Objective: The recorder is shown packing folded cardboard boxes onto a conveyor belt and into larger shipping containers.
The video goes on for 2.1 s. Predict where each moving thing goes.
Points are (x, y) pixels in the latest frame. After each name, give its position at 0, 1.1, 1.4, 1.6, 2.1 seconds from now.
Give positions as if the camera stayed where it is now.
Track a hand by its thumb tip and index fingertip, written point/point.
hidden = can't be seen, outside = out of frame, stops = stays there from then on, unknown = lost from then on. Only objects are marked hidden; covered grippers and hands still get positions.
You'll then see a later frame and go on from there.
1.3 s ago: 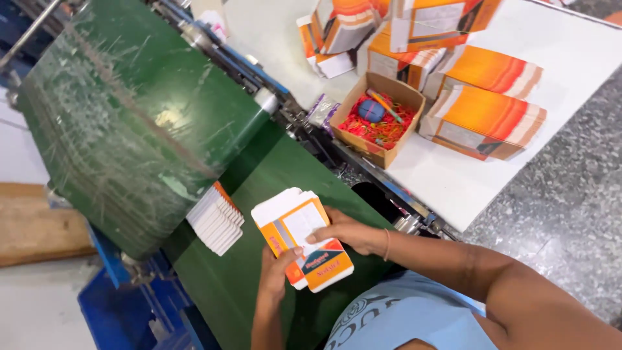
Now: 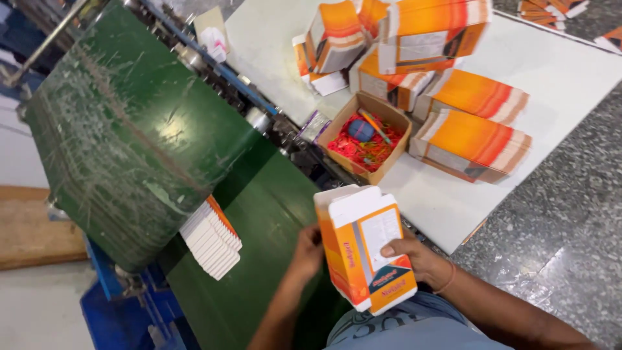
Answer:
stack of flat orange and white cartons: (365, 249) (300, 285) (300, 254) (296, 249) (323, 210)
left hand: (334, 237)/(337, 228) (260, 286)/(265, 276) (284, 299)/(269, 295) (290, 292)/(277, 304) (274, 290)/(272, 291)
right hand: (385, 251)/(361, 232) (310, 285)/(294, 246) (310, 245)/(301, 239) (304, 242)/(293, 242) (335, 209)/(316, 203)

